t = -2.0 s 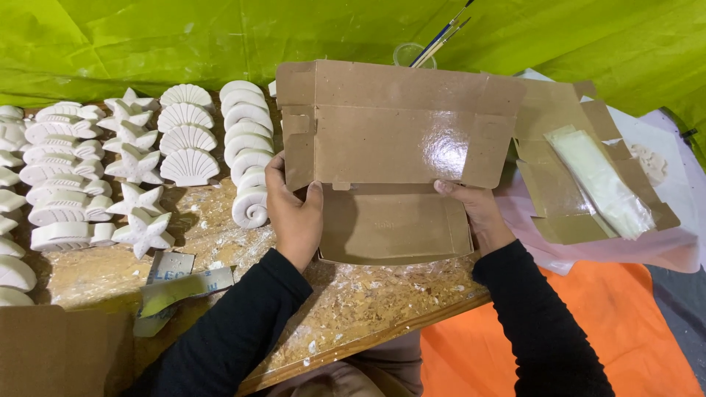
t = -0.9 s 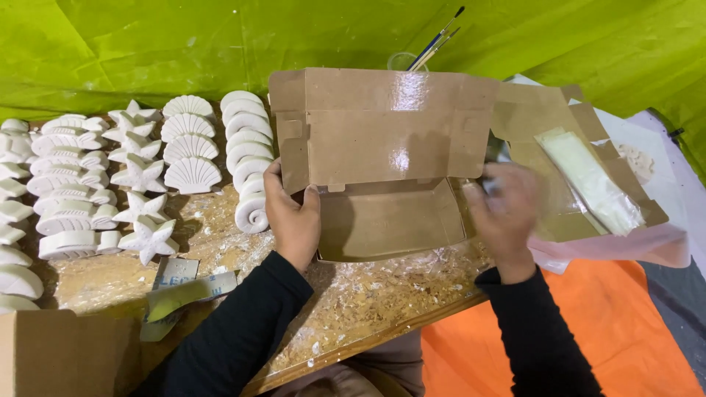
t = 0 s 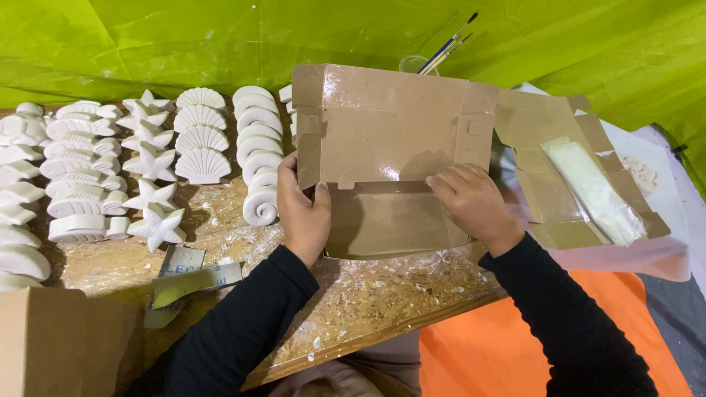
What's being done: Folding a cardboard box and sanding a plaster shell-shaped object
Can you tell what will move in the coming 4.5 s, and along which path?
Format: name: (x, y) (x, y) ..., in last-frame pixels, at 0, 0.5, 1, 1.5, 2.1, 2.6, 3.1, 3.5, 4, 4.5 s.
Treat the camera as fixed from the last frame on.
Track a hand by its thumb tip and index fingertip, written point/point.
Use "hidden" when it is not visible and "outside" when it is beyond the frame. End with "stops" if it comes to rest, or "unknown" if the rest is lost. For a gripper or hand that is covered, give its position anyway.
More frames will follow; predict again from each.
glossy brown cardboard box with open lid: (392, 165) (415, 163) (414, 147) (392, 129) stops
white plaster spiral shell: (260, 207) (260, 207) (260, 207) (260, 207) (260, 207) (260, 207) (260, 207) (260, 207) (253, 213) (210, 274)
left hand: (321, 182)/(301, 153) (336, 178)/(312, 150) (332, 184)/(304, 140) (360, 230)/(347, 190) (353, 267)/(350, 220) (339, 249)/(350, 214) (344, 259)/(350, 230) (341, 258)/(348, 229) (319, 331)/(307, 296) (188, 284)/(212, 243)
right hand: (435, 183)/(436, 183) (467, 171)/(496, 150) (474, 156)/(495, 145) (452, 145)/(470, 131) (466, 154)/(508, 134) (381, 238)/(380, 220) (373, 227)/(365, 206) (350, 203)/(334, 188) (262, 215)/(248, 206) (226, 297)/(210, 275)

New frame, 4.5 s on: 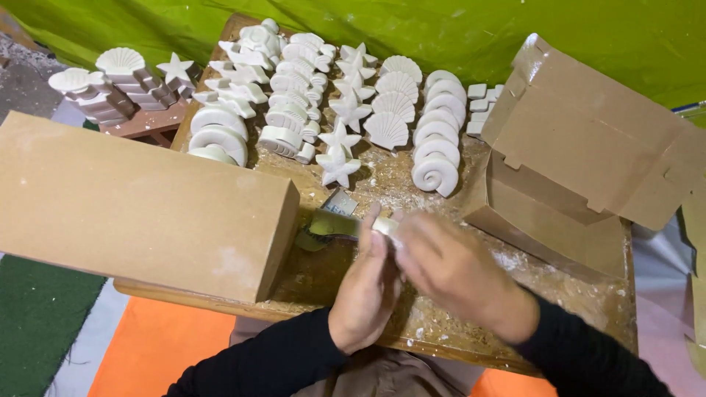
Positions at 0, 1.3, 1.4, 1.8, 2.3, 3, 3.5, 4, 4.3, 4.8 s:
white plaster spiral shell: (385, 229) (405, 216) (404, 216) (405, 218) (383, 202) (371, 203) (389, 217) (386, 214) (393, 216) (400, 225)
small gray sandpaper strip: (336, 226) (419, 192) (418, 194) (415, 200) (400, 228) (406, 220) (424, 205) (408, 228) (415, 221) (414, 223)
left hand: (379, 232)/(386, 202) (380, 186)/(418, 177) (376, 187)/(418, 179) (377, 192)/(427, 188) (349, 175)/(404, 174) (331, 183)/(385, 177) (366, 176)/(410, 193) (362, 178)/(410, 194) (369, 180)/(416, 193) (391, 185)/(421, 203)
right hand: (394, 257)/(390, 231) (435, 216)/(417, 191) (426, 221)/(408, 196) (422, 228)/(410, 203) (406, 254)/(398, 226) (405, 251)/(402, 221) (434, 221)/(412, 204) (422, 242)/(402, 231) (424, 236)/(403, 225) (420, 242)/(395, 229)

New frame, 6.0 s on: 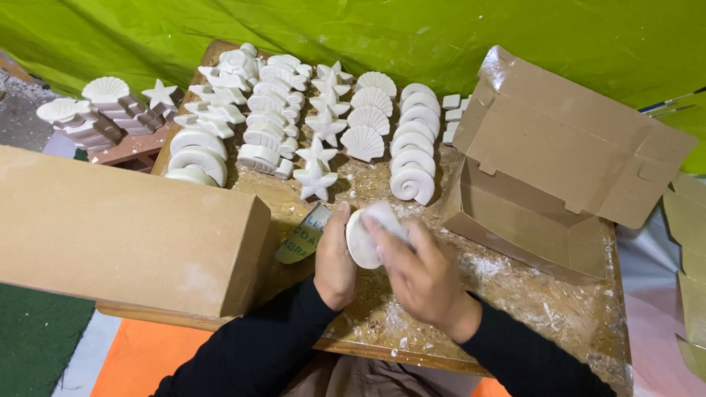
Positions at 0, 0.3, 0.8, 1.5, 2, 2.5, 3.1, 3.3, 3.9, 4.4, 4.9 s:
white plaster spiral shell: (364, 239) (364, 236) (347, 224) (337, 226) (360, 233) (356, 228) (355, 230) (355, 228) (352, 227) (354, 229) (357, 232)
small gray sandpaper strip: (385, 218) (388, 219) (381, 244) (374, 236) (392, 217) (382, 242) (382, 241) (389, 229) (395, 240) (396, 236) (401, 229)
left hand: (345, 202)/(375, 218) (343, 202)/(366, 216) (322, 194)/(364, 201) (300, 215)/(342, 200) (336, 199)/(369, 208) (334, 195)/(371, 205) (338, 193)/(368, 202) (336, 196)/(365, 206) (332, 197)/(360, 202) (338, 203)/(368, 203) (344, 202)/(364, 201)
right hand: (390, 248)/(366, 225) (392, 238)/(374, 218) (387, 261)/(369, 244) (368, 275)/(364, 241) (400, 238)/(374, 219) (391, 267)/(366, 248) (393, 265)/(367, 246) (400, 252)/(372, 234) (409, 257)/(378, 245) (401, 253)/(380, 233) (426, 241)/(385, 224)

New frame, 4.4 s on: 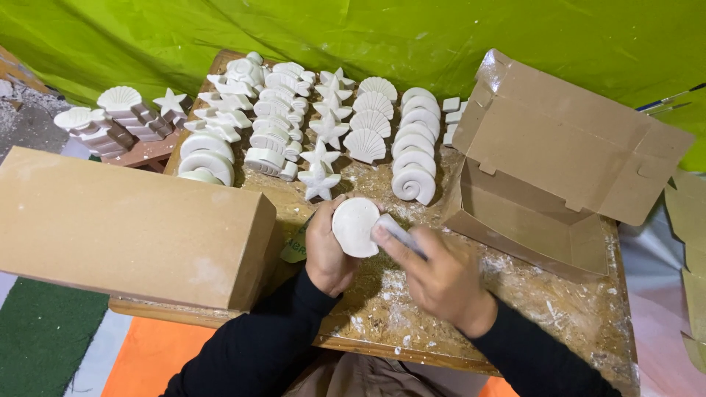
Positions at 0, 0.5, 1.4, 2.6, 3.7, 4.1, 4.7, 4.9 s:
white plaster spiral shell: (356, 227) (360, 231) (381, 241) (363, 231) (367, 237) (378, 252) (373, 243) (365, 237)
small gray sandpaper strip: (397, 233) (402, 226) (405, 213) (393, 240) (405, 223) (404, 229) (405, 220) (395, 230)
left hand: (341, 202)/(370, 202) (347, 202)/(366, 201) (372, 206)/(395, 218) (340, 199)/(369, 210) (364, 204)/(381, 222) (383, 220)/(380, 245) (356, 214)/(383, 220) (349, 206)/(381, 216)
right hand: (402, 249)/(381, 229) (427, 238)/(386, 221) (406, 235)/(381, 215) (401, 257)/(376, 241) (410, 241)/(389, 223) (407, 252)/(387, 232) (408, 248)/(385, 224) (395, 256)/(381, 234)

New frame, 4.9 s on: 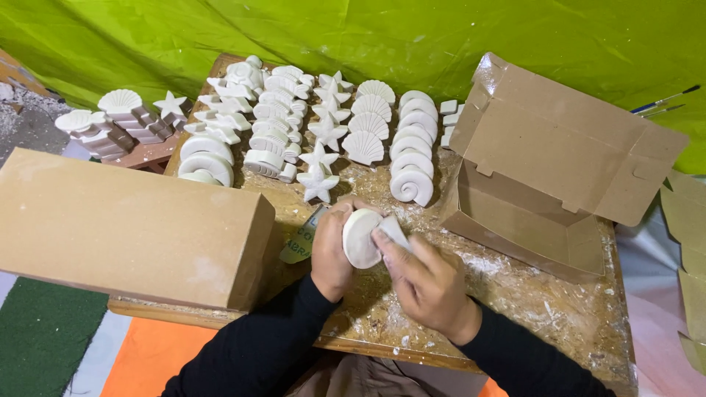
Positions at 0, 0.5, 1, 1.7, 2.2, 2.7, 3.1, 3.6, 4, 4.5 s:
white plaster spiral shell: (363, 238) (370, 248) (371, 247) (373, 245) (349, 230) (366, 243) (358, 237) (350, 231) stops
small gray sandpaper strip: (393, 232) (408, 221) (406, 220) (392, 239) (373, 258) (401, 219) (394, 231) (378, 260) (386, 239) (373, 253)
left hand: (347, 207)/(379, 217) (368, 218)/(383, 230) (358, 217)/(376, 223) (372, 220)/(390, 227) (330, 200)/(358, 205) (355, 213)/(376, 221) (347, 209)/(371, 210) (346, 209)/(367, 212) (337, 207)/(364, 209) (320, 198)/(369, 213)
right hand: (393, 257)/(379, 235) (412, 240)/(392, 218) (407, 240)/(385, 220) (401, 255)/(374, 238) (386, 269)/(358, 255) (409, 243)/(387, 227) (399, 251)/(384, 235) (391, 277)/(365, 262) (402, 261)/(373, 239) (382, 279)/(365, 253)

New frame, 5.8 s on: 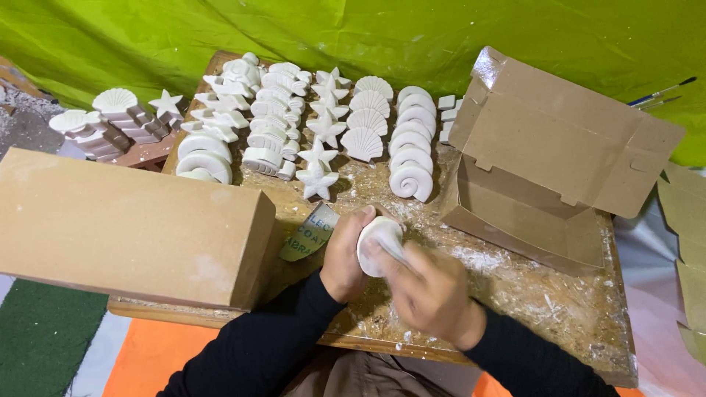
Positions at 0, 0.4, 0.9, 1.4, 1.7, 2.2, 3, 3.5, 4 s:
white plaster spiral shell: (378, 245) (378, 238) (353, 228) (355, 232) (353, 230) (351, 227) (358, 229) (364, 230) (358, 228)
left hand: (372, 208)/(396, 228) (365, 212)/(390, 227) (328, 197)/(359, 204) (337, 198)/(365, 210) (332, 198)/(363, 205) (332, 196)/(363, 203) (342, 195)/(368, 206) (351, 194)/(366, 204) (344, 195)/(363, 200)
right hand: (395, 268)/(367, 249) (386, 267)/(365, 250) (392, 272)/(366, 259) (402, 262)/(374, 243) (399, 262)/(374, 248) (393, 258)/(370, 246) (399, 265)/(369, 256) (404, 254)/(377, 248) (394, 265)/(372, 248)

